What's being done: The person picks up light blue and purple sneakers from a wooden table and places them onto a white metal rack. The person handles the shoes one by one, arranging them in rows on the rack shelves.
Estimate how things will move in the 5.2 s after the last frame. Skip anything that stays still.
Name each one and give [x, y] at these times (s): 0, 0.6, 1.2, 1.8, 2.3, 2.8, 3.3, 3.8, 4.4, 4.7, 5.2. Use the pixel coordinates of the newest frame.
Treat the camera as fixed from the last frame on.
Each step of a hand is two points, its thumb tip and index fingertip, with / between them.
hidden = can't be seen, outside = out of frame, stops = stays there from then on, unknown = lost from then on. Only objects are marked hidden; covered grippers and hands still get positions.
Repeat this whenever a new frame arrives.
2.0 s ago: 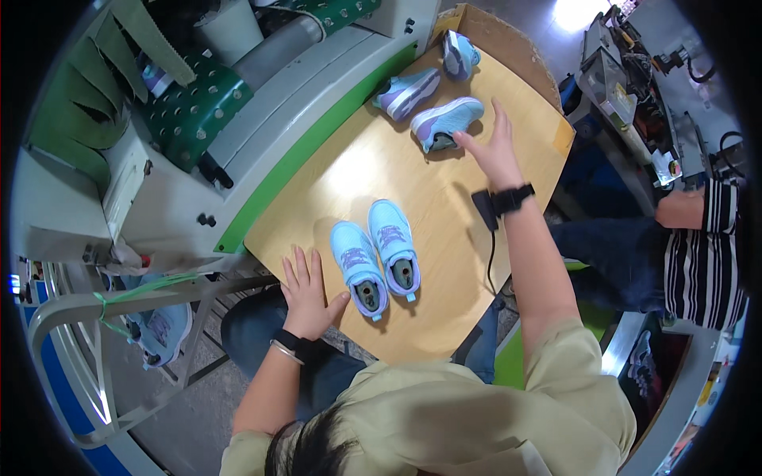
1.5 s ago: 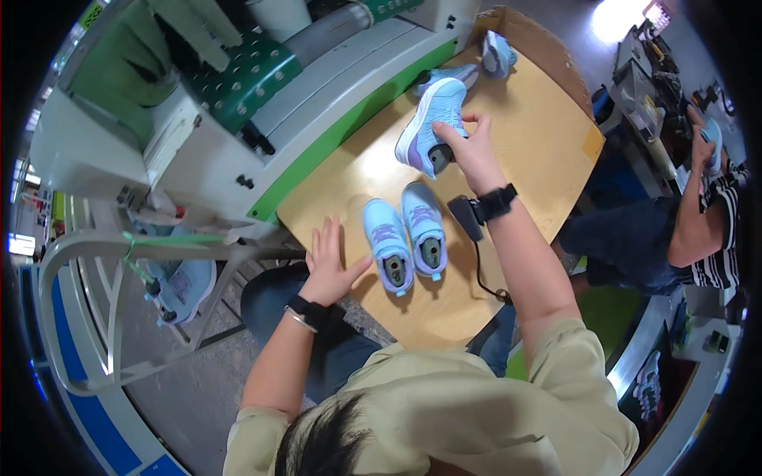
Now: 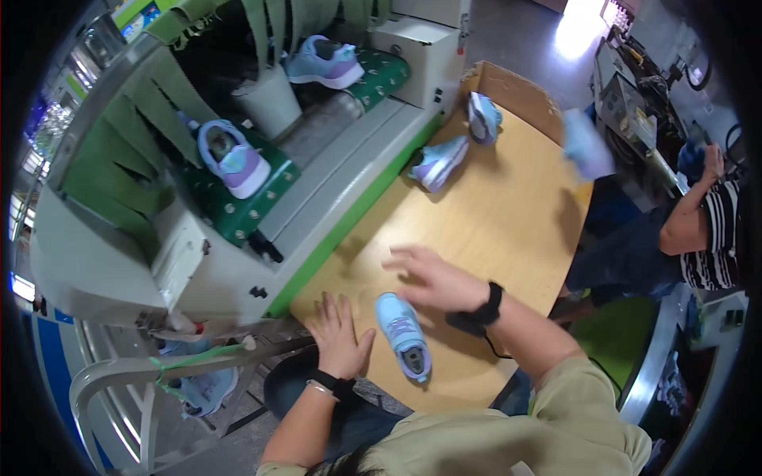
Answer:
light blue and purple sneaker: [404, 336] [404, 336] [404, 336] [366, 347] [220, 154] [209, 147] [209, 147] [209, 147] [209, 147] [209, 147] hidden
light blue and purple sneaker: [438, 163] [438, 163] [438, 163] [438, 163] [438, 163] [438, 163] [405, 253] [391, 304] stops
light blue and purple sneaker: [483, 117] [483, 117] [483, 117] [483, 117] [483, 117] [493, 168] [495, 320] [450, 363] [416, 365] stops
light blue and purple sneaker: [586, 143] [434, 137] [407, 298] [402, 324] [332, 61] [310, 58] [310, 58] [310, 58] [310, 58] [310, 58] hidden
light blue and purple sneaker: hidden hidden hidden hidden hidden hidden hidden [501, 142] [499, 152] [502, 156] [474, 232]
left hand: [372, 334]/[341, 298] [368, 334]/[337, 301] [354, 331]/[318, 297] [392, 370]/[346, 334] [246, 162]/[186, 153] [417, 212]/[396, 177] [373, 291]/[393, 259] [432, 401]/[411, 356] [411, 399]/[401, 363] [412, 408]/[400, 370] [412, 398]/[399, 361]
right hand: [400, 294]/[389, 265] [435, 141]/[466, 117] [411, 319]/[427, 262] [414, 346]/[424, 298] [346, 78]/[358, 50] [516, 197]/[515, 179] [527, 329]/[518, 306] [452, 334]/[443, 338] [476, 178]/[482, 158] [490, 178]/[508, 160] [500, 195]/[461, 203]

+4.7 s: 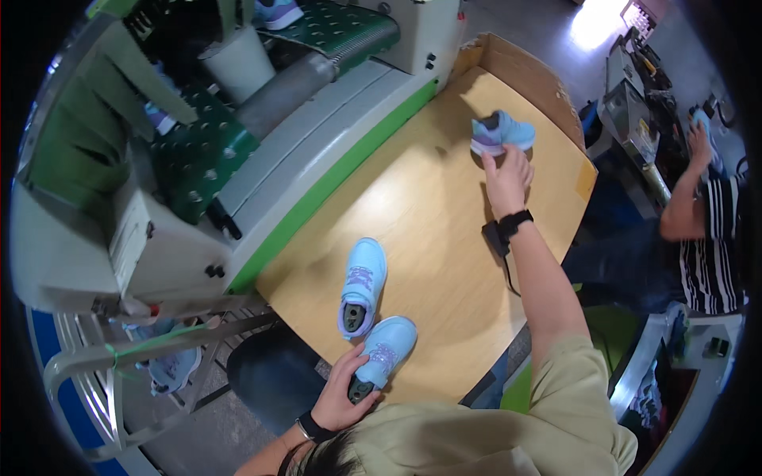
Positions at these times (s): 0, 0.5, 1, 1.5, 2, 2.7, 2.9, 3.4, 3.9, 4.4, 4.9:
light blue and purple sneaker: [381, 355] [381, 350] [288, 414] [265, 409] [259, 410] [185, 436] [125, 381] [110, 267] hidden hidden hidden
light blue and purple sneaker: [501, 133] [459, 216] [378, 304] [390, 300] [397, 302] stops
left hand: [377, 396]/[366, 356] [377, 386]/[366, 347] [292, 448]/[266, 407] [293, 440]/[248, 416] [285, 439]/[248, 418] [199, 452]/[177, 443] [139, 395]/[126, 391] [113, 286]/[102, 279] [137, 356]/[139, 348] [275, 410]/[268, 402] [331, 375]/[331, 357]
right hand: [485, 155]/[508, 139] [494, 176]/[450, 180] [420, 280]/[412, 256] [415, 320]/[427, 284] [408, 325]/[423, 288] [422, 320]/[429, 284] [425, 318]/[434, 282] [429, 323]/[441, 286] [417, 332]/[428, 296] [485, 300]/[493, 284] [510, 156]/[509, 167]

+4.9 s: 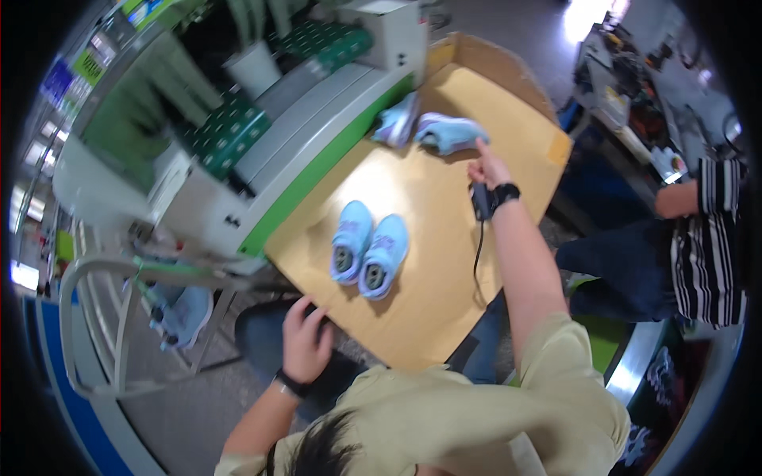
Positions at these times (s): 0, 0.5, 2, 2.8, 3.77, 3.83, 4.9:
light blue and purple sneaker: [350, 242] [352, 241] [200, 106] [206, 101] [206, 101] [206, 101] hidden
light blue and purple sneaker: [382, 256] [382, 256] [301, 19] [293, 41] [293, 41] [293, 41] hidden
light blue and purple sneaker: [450, 133] [455, 152] [405, 259] [405, 259] [405, 259] [397, 259] [421, 255]
light blue and purple sneaker: hidden hidden [528, 46] [474, 104] [389, 196] [389, 196] [381, 276]
left hand: [326, 329]/[326, 307] [366, 274]/[337, 240] [236, 117]/[172, 99] [351, 278]/[325, 240] [349, 261]/[323, 229] [349, 257]/[322, 225] [395, 307]/[371, 263]
right hand: [479, 135]/[483, 148] [471, 156]/[484, 149] [310, 39]/outside [462, 96]/[469, 91] [402, 251]/[399, 211] [409, 270]/[405, 229] [413, 290]/[442, 254]

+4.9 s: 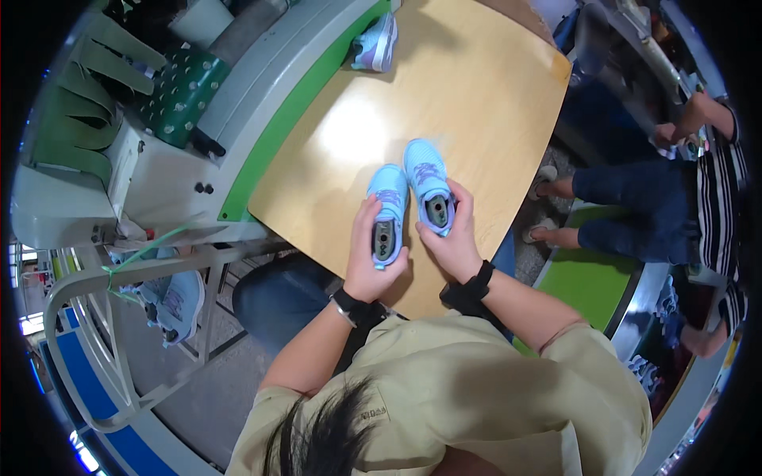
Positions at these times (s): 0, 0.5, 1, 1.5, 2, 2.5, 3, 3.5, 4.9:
light blue and purple sneaker: [374, 44] [374, 44] [374, 44] [374, 44] [374, 44] [447, 57] [458, 180] [411, 217] [411, 215]
light blue and purple sneaker: [427, 184] [417, 165] outside outside outside outside hidden hidden hidden
light blue and purple sneaker: [386, 214] [157, 70] [148, 63] [148, 63] [148, 63] [148, 63] [148, 63] hidden hidden
light blue and purple sneaker: hidden outside outside [439, 52] [404, 180] [404, 180] [419, 190] [369, 241] [369, 241]
light blue and purple sneaker: hidden hidden hidden hidden hidden hidden [505, 21] [505, 21] [377, 128]
left hand: [405, 248]/[372, 200] [199, 53]/[132, 79] [372, 216]/[338, 175] unknown
right hand: [422, 225]/[451, 182] [427, 188]/[441, 143] outside [462, 68]/[463, 57] [366, 80]/[357, 47] [453, 70]/[467, 39] [459, 213]/[473, 170] [433, 203]/[428, 195] [413, 249]/[426, 198]

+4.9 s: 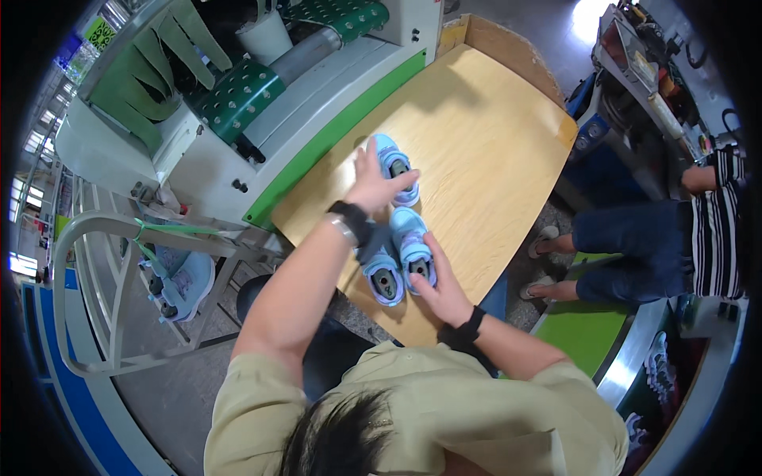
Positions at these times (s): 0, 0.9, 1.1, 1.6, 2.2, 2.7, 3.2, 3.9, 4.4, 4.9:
light blue and purple sneaker: [413, 248] [429, 150] outside outside outside outside outside hidden hidden hidden
light blue and purple sneaker: [394, 169] [211, 76] [211, 76] [211, 76] [211, 76] [211, 76] [211, 76] hidden hidden hidden
light blue and purple sneaker: hidden hidden [636, 155] [636, 155] [431, 174] [458, 275] [436, 271] [404, 249] [406, 248] [409, 253]
light blue and purple sneaker: hidden hidden hidden hidden hidden hidden hidden [626, 102] [626, 102] [454, 115]
left hand: [414, 176]/[372, 139] [305, 157]/[265, 125] [348, 248]/[325, 218] [346, 249]/[325, 219] [346, 243]/[324, 213] [313, 214]/[303, 189] [302, 224]/[296, 193] [344, 222]/[329, 207] [356, 206]/[353, 192] [352, 197]/[349, 183]
right hand: [410, 279]/[427, 236] [442, 170]/[465, 125] [347, 15]/outside [406, 85]/[413, 62] [434, 208]/[439, 201] [383, 266]/[380, 251] [379, 268]/[377, 253] [408, 270]/[410, 264] [408, 272]/[410, 266] [438, 146]/[459, 109]

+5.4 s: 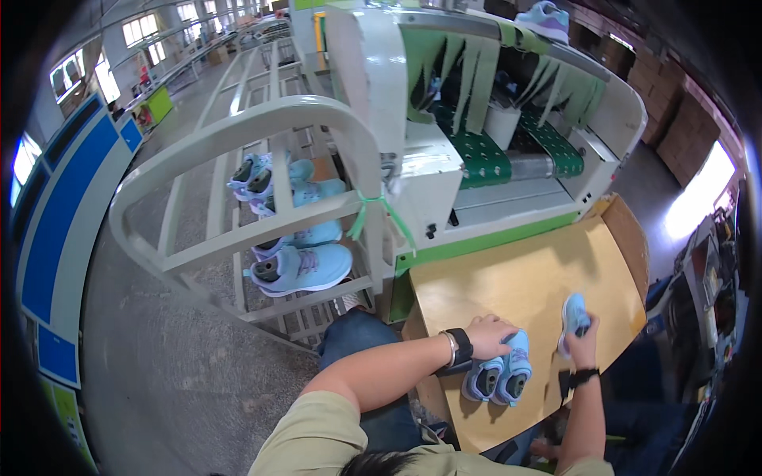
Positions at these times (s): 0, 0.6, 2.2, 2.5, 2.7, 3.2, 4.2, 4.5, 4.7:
light blue and purple sneaker: [574, 322] [541, 365] [542, 367] [542, 372] [542, 370] [537, 363] stops
light blue and purple sneaker: hidden hidden [609, 240] [609, 240] [609, 240] [609, 240] [574, 249] [572, 311] [563, 352]
left hand: [509, 352]/[515, 331] [506, 342]/[512, 329] [499, 338]/[506, 330] [500, 342]/[504, 333] [499, 341]/[503, 332] [501, 342]/[503, 326] stops
right hand: [571, 334]/[586, 313] [533, 380]/[550, 365] [526, 378]/[545, 366] [527, 380]/[546, 369] [525, 380]/[546, 368] [533, 369]/[542, 355] [573, 235]/[574, 236] [568, 318]/[573, 317] [555, 363]/[561, 362]

